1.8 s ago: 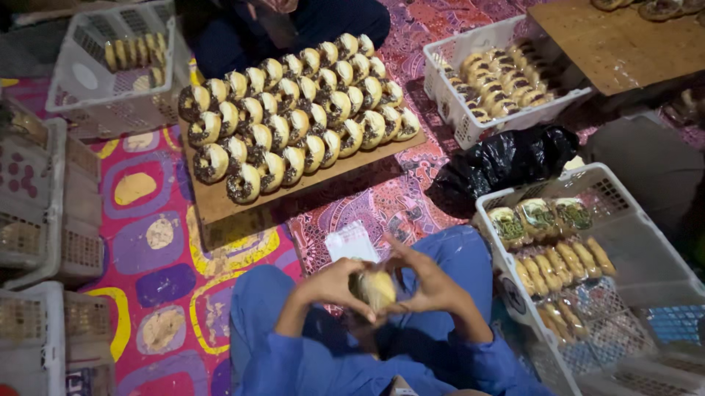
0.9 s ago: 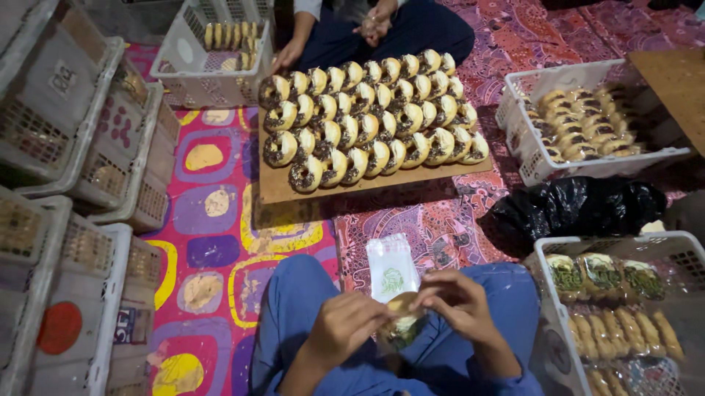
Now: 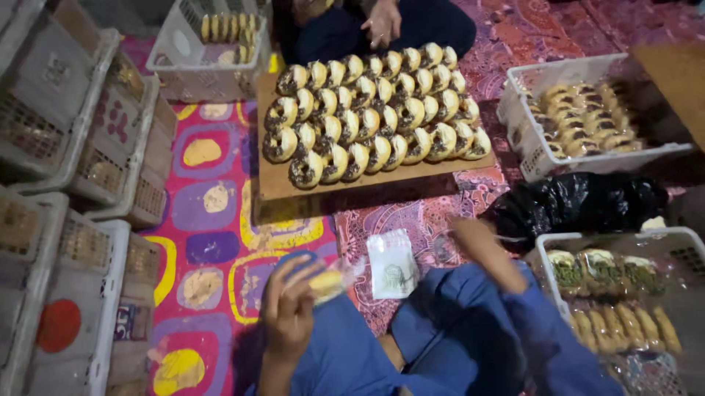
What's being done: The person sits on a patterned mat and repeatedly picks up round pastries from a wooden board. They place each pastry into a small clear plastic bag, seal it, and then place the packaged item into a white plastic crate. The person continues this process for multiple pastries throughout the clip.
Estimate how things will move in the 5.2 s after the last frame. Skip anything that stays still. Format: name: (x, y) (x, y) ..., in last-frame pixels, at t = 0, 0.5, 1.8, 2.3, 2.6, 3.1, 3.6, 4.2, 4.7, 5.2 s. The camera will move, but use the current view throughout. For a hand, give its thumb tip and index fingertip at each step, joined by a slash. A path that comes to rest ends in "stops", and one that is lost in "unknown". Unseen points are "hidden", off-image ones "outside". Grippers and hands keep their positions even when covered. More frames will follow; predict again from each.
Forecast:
chocolate and cream donut: (324, 285) (305, 316) (353, 256) stops
chocolate and cream donut: (306, 169) (306, 169) (306, 169) (304, 186) (346, 252) (385, 260) (434, 304) (387, 316) (354, 324) (329, 317)
clear plastic bag with green logo: (331, 283) (306, 320) (352, 257) stops
clear plastic bag with green logo: (392, 264) (392, 264) (294, 272) (260, 253) (324, 243) (374, 253) (428, 303) (383, 315) (350, 323) (329, 320)
left hand: (312, 281)/(309, 277) (286, 323)/(283, 331) (273, 263)/(278, 256) (231, 264)/(247, 251) (293, 249)/(307, 224) (375, 261)/(379, 247) (402, 280)/(404, 271) (408, 302)/(410, 292) (326, 283)/(322, 282) (307, 335)/(305, 340)
right hand: (449, 234)/(447, 222) (323, 312)/(329, 317) (329, 265)/(322, 240) (313, 211)/(325, 156) (357, 282)/(380, 228) (388, 288)/(423, 242) (430, 322)/(420, 274) (404, 315)/(409, 300) (387, 322)/(378, 288) (362, 316)/(365, 325)

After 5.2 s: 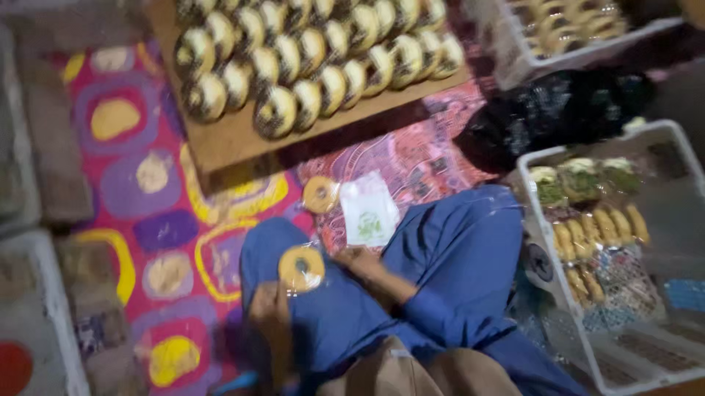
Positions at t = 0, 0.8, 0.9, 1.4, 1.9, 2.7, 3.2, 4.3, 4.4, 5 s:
chocolate and cream donut: (301, 268) (319, 201) stops
chocolate and cream donut: (275, 111) (275, 111) (275, 111) (275, 111) (286, 117) (336, 226) (372, 231) (328, 265) (311, 281) (305, 280)
clear plastic bag with green logo: (302, 271) (318, 205) stops
clear plastic bag with green logo: (368, 210) (362, 220) (363, 219) (312, 209) (229, 246) (324, 229) (370, 236) (329, 272) (311, 287) (305, 283)
left hand: (282, 290)/(281, 294) (342, 223)/(329, 206) (369, 222)/(350, 207) (294, 202)/(307, 189) (201, 264)/(218, 237) (314, 229)/(321, 190) (354, 237)/(355, 218) (326, 277)/(320, 273) (295, 265)/(291, 263) (286, 297)/(285, 302)
right hand: (337, 257)/(342, 265) (367, 228)/(373, 224) (376, 230)/(375, 230) (334, 263)/(316, 229) (285, 135)/(272, 78) (352, 264)/(383, 192) (388, 239)/(404, 201) (417, 189)/(412, 171) (403, 206)/(395, 180) (335, 275)/(340, 278)

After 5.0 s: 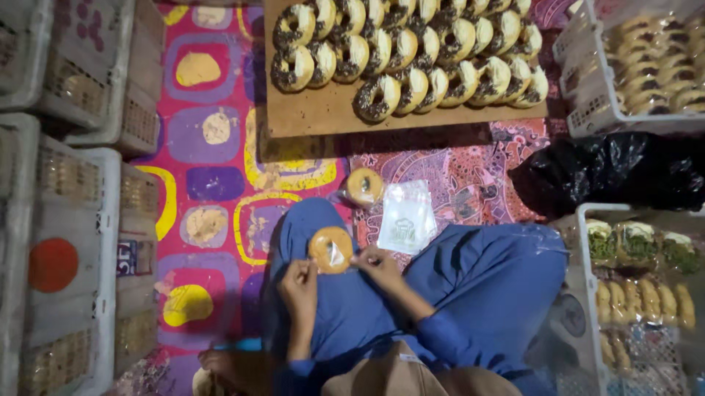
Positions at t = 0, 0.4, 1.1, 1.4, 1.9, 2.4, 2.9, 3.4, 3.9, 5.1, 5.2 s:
chocolate and cream donut: (331, 250) (364, 182) (366, 186) (374, 182) stops
chocolate and cream donut: (377, 98) (377, 98) (377, 98) (377, 98) (377, 98) (378, 109) (379, 210) (409, 214) (462, 278) (383, 269) (396, 274)
clear plastic bag with green logo: (332, 252) (363, 183) (366, 188) stops
clear plastic bag with green logo: (405, 218) (405, 218) (403, 222) (405, 214) (362, 191) (289, 202) (374, 206) (407, 214) (468, 283) (392, 275) (402, 277)
left hand: (312, 258)/(310, 262) (357, 185)/(347, 182) (356, 182)/(345, 173) (396, 221)/(375, 196) (335, 183)/(347, 170) (265, 204)/(283, 189) (349, 201)/(356, 171) (400, 216)/(405, 198) (449, 274)/(442, 257) (370, 241)/(372, 238) (383, 241)/(385, 241)
right hand: (358, 255)/(362, 259) (397, 193)/(397, 194) (397, 221)/(401, 216) (407, 234)/(408, 236) (374, 252)/(359, 215) (379, 130)/(401, 61) (379, 237)/(419, 175) (433, 231)/(475, 190) (470, 242)/(475, 207) (442, 235)/(437, 215) (448, 229)/(423, 215)

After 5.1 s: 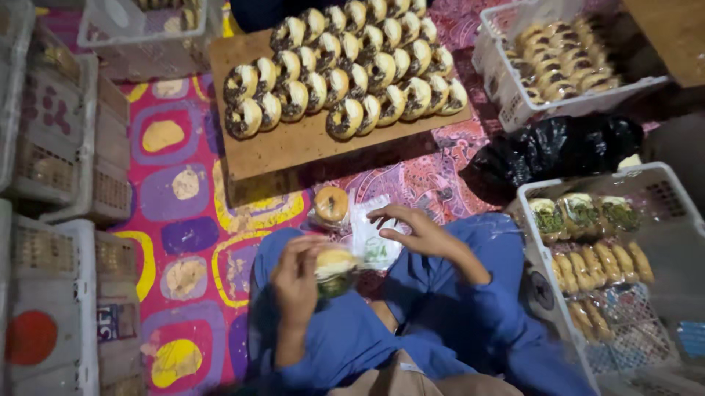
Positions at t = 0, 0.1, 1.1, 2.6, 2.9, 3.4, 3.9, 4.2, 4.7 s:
chocolate and cream donut: hidden hidden hidden (456, 212) (512, 296) (702, 336) (668, 329) (671, 327) (678, 341)
chocolate and cream donut: hidden hidden hidden (442, 231) (488, 312) (665, 338) (629, 321) (632, 322) (653, 347)
chocolate and cream donut: (332, 204) (332, 204) (332, 204) (440, 242) (490, 326) (662, 340) (617, 321) (618, 322) hidden
chocolate and cream donut: (334, 271) (349, 274) (319, 256) (436, 259) (480, 339) (650, 342) hidden hidden hidden
clear plastic bag with green logo: hidden hidden hidden (449, 218) (496, 296) (679, 335) (674, 339) (671, 340) (668, 343)
clear plastic bag with green logo: hidden hidden hidden (442, 231) (488, 312) (665, 338) hidden hidden hidden
clear plastic bag with green logo: (329, 207) (329, 207) (329, 207) (440, 242) (488, 326) (660, 340) hidden hidden hidden
clear plastic bag with green logo: (334, 271) (349, 272) (323, 256) (435, 260) (477, 339) (648, 342) hidden hidden hidden
left hand: (315, 246)/(317, 244) (330, 246)/(333, 246) (299, 261)/(299, 264) (436, 284)/(417, 209) (475, 360)/(487, 268) (559, 328)/(548, 252) (395, 255)/(391, 236) (394, 258)/(392, 238) (395, 258)/(397, 244)
right hand: (393, 232)/(386, 215) (385, 221)/(361, 215) (350, 248)/(352, 253) (438, 273)/(473, 218) (470, 342)/(501, 293) (643, 344)/(701, 338) (611, 306)/(663, 316) (617, 313)/(662, 308) (672, 305)/(678, 307)

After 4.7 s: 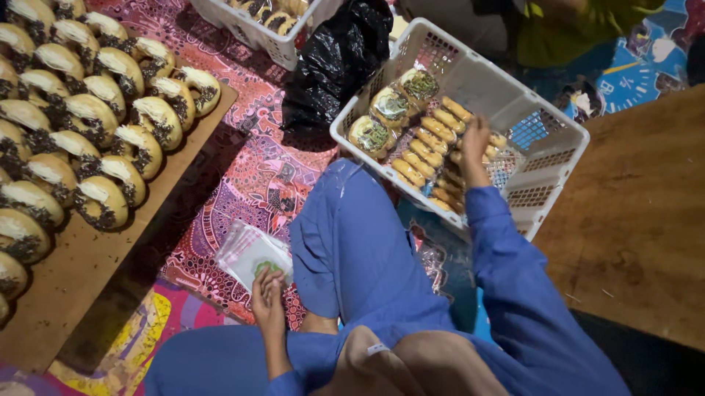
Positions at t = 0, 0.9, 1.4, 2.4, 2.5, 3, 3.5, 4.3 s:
chocolate and cream donut: (488, 151) (485, 150) (479, 146) hidden hidden (475, 141) (486, 145) (479, 144)
right hand: (473, 116)/(478, 111) (466, 110)/(466, 109) (448, 139)/(432, 150) (486, 110)/(465, 116) (477, 101)/(453, 105) (504, 121)/(486, 125) (474, 178)/(451, 191) (467, 166)/(476, 146)

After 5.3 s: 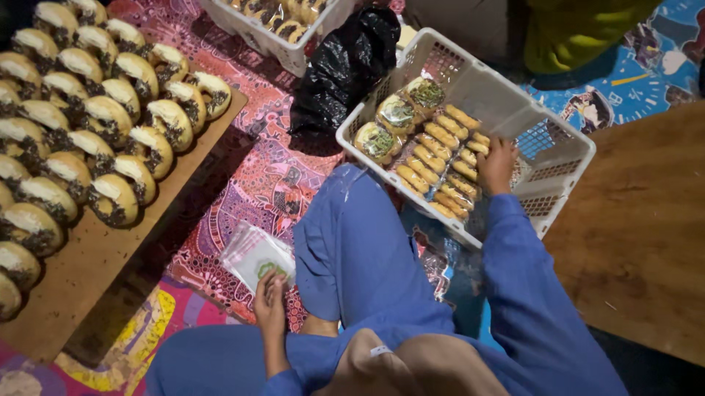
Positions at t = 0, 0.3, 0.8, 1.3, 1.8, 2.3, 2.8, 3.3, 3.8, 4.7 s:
chocolate and cream donut: (483, 140) (474, 139) (458, 136) stops
chocolate and cream donut: (477, 147) (469, 147) (454, 145) stops
chocolate and cream donut: (469, 158) (462, 157) (448, 155) stops
chocolate and cream donut: (465, 171) (457, 169) (441, 166) stops
chocolate and cream donut: (113, 200) (113, 200) (113, 200) (113, 200) (113, 200) (151, 241) (207, 296) (219, 271) (225, 283) (206, 357)
clear plastic bag with green logo: (259, 259) (259, 259) (259, 259) (264, 268) (179, 345) (162, 351) (192, 302) (208, 281) (217, 294) (191, 365)
left hand: (278, 280)/(274, 269) (261, 293)/(255, 288) (288, 292)/(265, 286) (251, 279)/(253, 267) (135, 378)/(132, 368) outside/(118, 367) (154, 341)/(140, 310) (208, 298)/(202, 279) (183, 343)/(166, 348) outside
right hand: (479, 152)/(490, 137) (438, 117)/(452, 102) (241, 274)/(237, 269) (272, 276)/(269, 277) (154, 267)/(114, 246) (130, 281)/(64, 237) (209, 342)/(158, 291) (193, 315)/(168, 268) (183, 301)/(152, 292) (217, 269)/(182, 256)

